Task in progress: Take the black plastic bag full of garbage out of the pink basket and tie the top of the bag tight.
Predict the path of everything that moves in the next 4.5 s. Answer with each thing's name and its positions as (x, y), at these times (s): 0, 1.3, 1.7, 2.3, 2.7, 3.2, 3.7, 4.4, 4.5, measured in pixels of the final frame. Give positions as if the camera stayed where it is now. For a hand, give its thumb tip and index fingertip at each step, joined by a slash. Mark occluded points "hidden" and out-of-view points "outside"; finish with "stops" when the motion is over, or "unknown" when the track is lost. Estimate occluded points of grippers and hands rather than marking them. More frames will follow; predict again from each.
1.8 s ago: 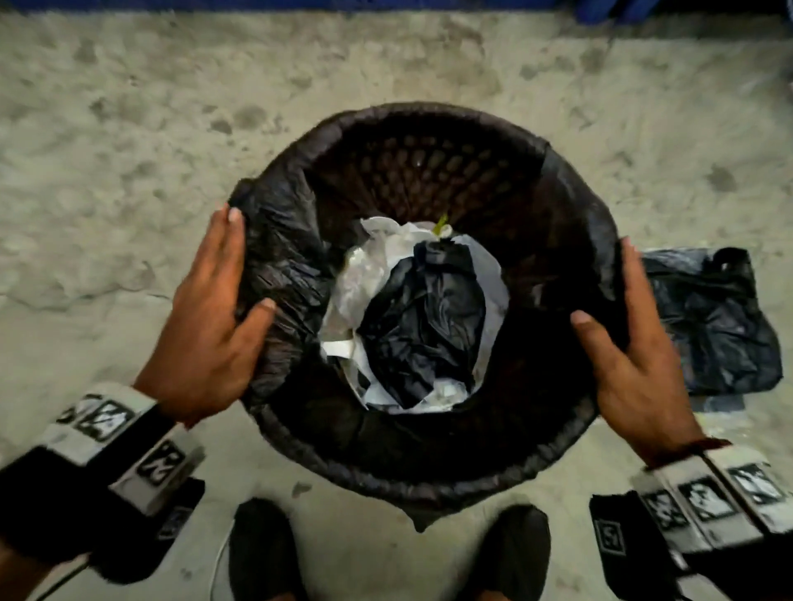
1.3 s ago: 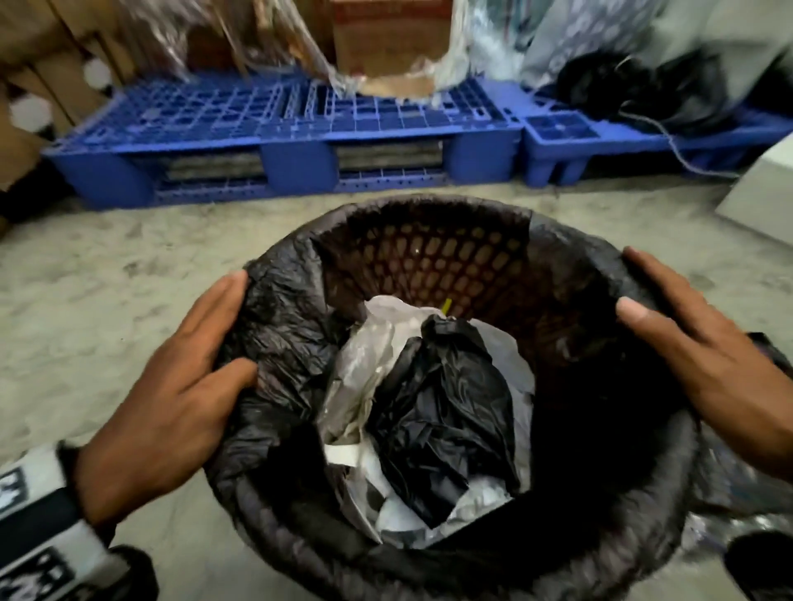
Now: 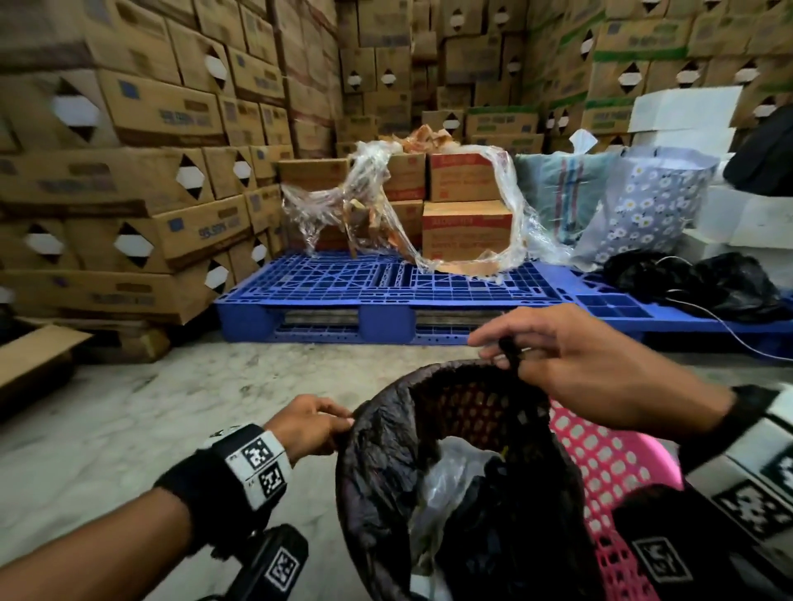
filled black garbage bag: (465, 489) (491, 518) (489, 526) (485, 532) (500, 529) (493, 517) (489, 512) (494, 537) (494, 544)
left hand: (349, 426)/(354, 427) (492, 385)/(439, 391) (415, 370)/(421, 359) (428, 398)/(411, 426) (539, 381)/(524, 422) (492, 396)/(468, 432) (500, 412)/(490, 431) (472, 439)/(463, 445) (437, 467)/(427, 471)
right hand: (512, 362)/(462, 354) (586, 488)/(605, 454) (578, 435)/(628, 452) (583, 403)/(573, 405) (541, 368)/(536, 357) (508, 423)/(519, 431) (510, 410)/(505, 416) (571, 436)/(558, 445) (613, 458)/(583, 473)

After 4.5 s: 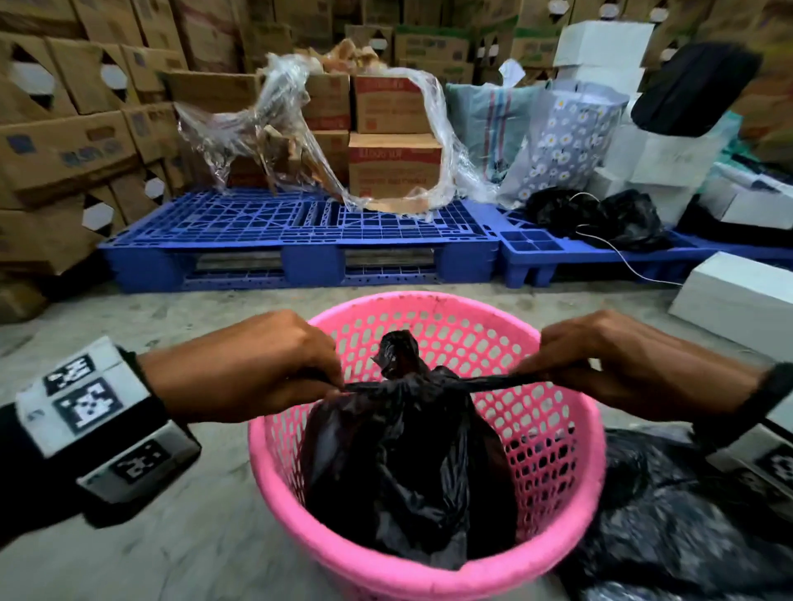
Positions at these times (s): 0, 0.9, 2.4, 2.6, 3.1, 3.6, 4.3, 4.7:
filled black garbage bag: (409, 461) (404, 466) (400, 449) (402, 453) (401, 460) (408, 469) (418, 419) (461, 266)
left hand: (351, 395)/(343, 401) (333, 325)/(304, 348) (407, 356)/(404, 344) (405, 362)/(407, 379) (405, 357)/(414, 359) (351, 369)/(357, 366) (394, 344)/(400, 347) (384, 329)/(387, 325)
right hand: (522, 366)/(496, 384) (470, 335)/(453, 341) (415, 357)/(404, 372) (414, 360)/(403, 371) (420, 353)/(420, 344) (491, 357)/(492, 364) (552, 391)/(509, 328) (583, 319)/(535, 329)

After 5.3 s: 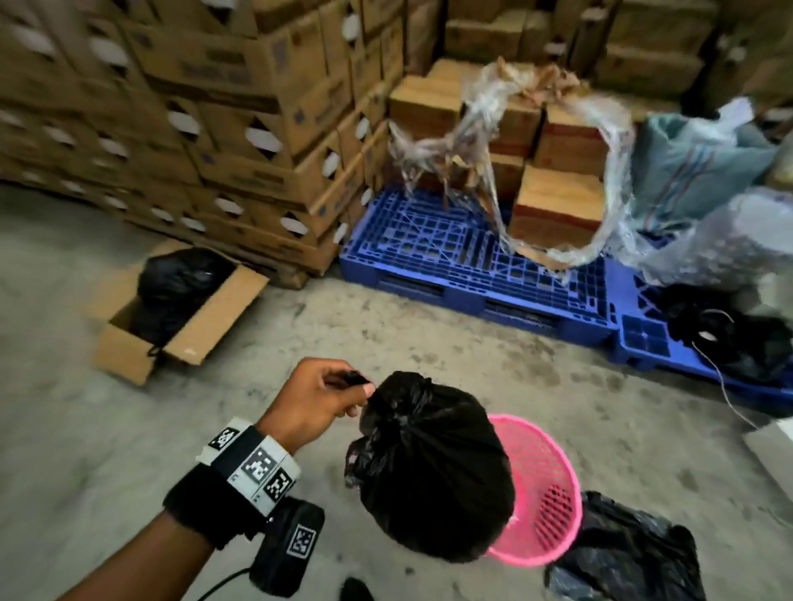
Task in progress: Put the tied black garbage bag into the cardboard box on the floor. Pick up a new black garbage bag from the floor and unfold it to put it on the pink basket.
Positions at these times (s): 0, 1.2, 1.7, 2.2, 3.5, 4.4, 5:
filled black garbage bag: (431, 468) outside (25, 195) (46, 233) hidden hidden hidden
empty black garbage bag: (626, 551) (626, 551) (626, 551) (626, 551) (626, 551) (595, 537) (644, 513)
left hand: (370, 390)/(372, 394) (20, 250)/outside (63, 229)/(64, 238) unknown
right hand: (402, 594)/(443, 524) (106, 331)/(127, 300) (116, 358)/(147, 340) unknown

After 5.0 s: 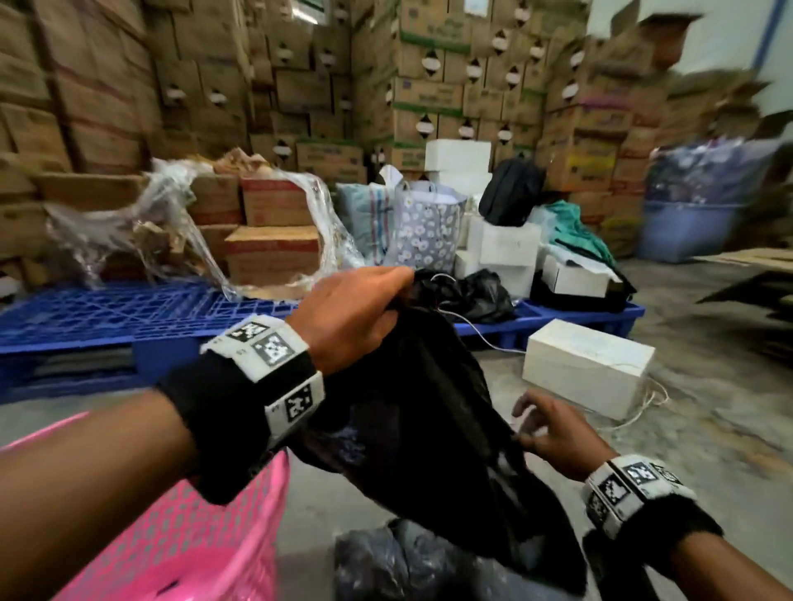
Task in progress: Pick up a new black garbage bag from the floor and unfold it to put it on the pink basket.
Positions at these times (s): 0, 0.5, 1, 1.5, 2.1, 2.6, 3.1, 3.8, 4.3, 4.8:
empty black garbage bag: (428, 440) (296, 365) outside outside (88, 360) (54, 470) (89, 583) outside outside outside
left hand: (397, 311)/(400, 303) (103, 203)/(141, 201) outside outside (13, 409)/(48, 367) outside/(0, 473) outside outside outside outside
right hand: (515, 440)/(511, 423) (384, 289)/(390, 293) outside outside (6, 542)/outside (115, 380)/(117, 389) (118, 514)/(124, 506) outside/(171, 575) outside outside/(209, 595)

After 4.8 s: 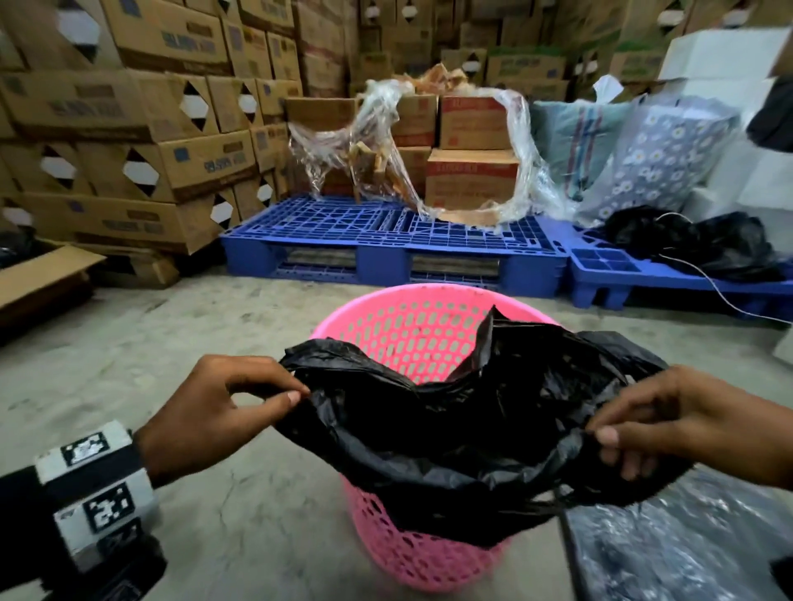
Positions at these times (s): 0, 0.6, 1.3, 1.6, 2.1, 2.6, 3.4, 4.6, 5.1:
empty black garbage bag: (471, 421) (459, 416) (451, 403) (448, 390) (457, 410) (399, 383) (413, 341) (423, 383) (421, 391)
pink plastic basket: (440, 434) (440, 434) (440, 434) (446, 384) (459, 403) (420, 401) (412, 443) stops
left hand: (302, 397)/(307, 394) (334, 354)/(324, 347) (336, 343)/(336, 316) (326, 349)/(346, 316) (343, 358)/(318, 320) (371, 332)/(368, 310) (391, 394)/(397, 355) (309, 487)/(308, 496) (312, 399)/(309, 371)
right hand: (609, 453)/(594, 448) (573, 347)/(604, 382) (563, 356)/(533, 329) (547, 352)/(529, 308) (578, 380)/(590, 378) (523, 388)/(545, 409) (532, 431)/(510, 400) (520, 477)/(535, 485) (518, 480)/(504, 419)

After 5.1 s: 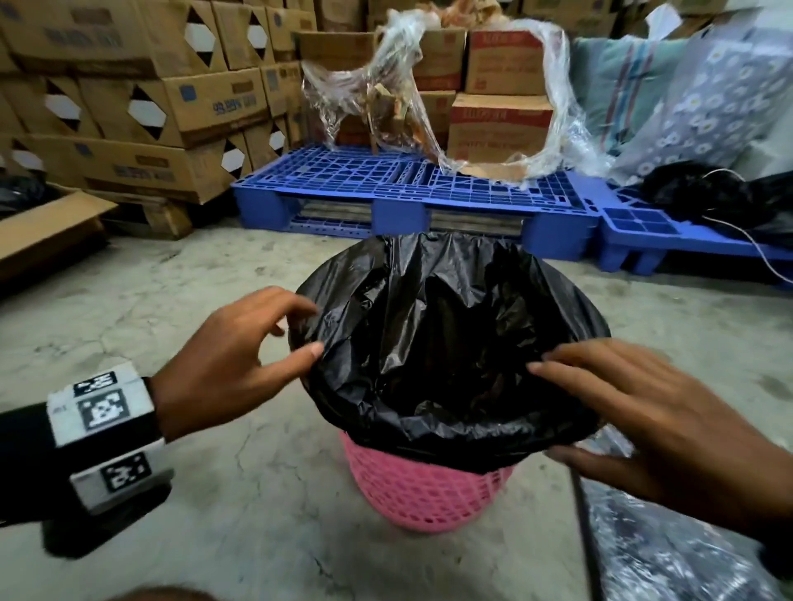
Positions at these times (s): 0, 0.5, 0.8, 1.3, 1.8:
empty black garbage bag: (446, 347) (477, 385) (484, 391) stops
pink plastic basket: (436, 403) (464, 405) (471, 394) (450, 361) (468, 372)
left hand: (329, 351)/(326, 322) (354, 336)/(359, 279) (358, 331)/(386, 326) (352, 334)/(334, 376) (350, 333)/(339, 370)
right hand: (548, 445)/(535, 380) (592, 434)/(531, 362) (442, 411)/(397, 329) (429, 441)/(391, 394) (416, 400)/(414, 377)

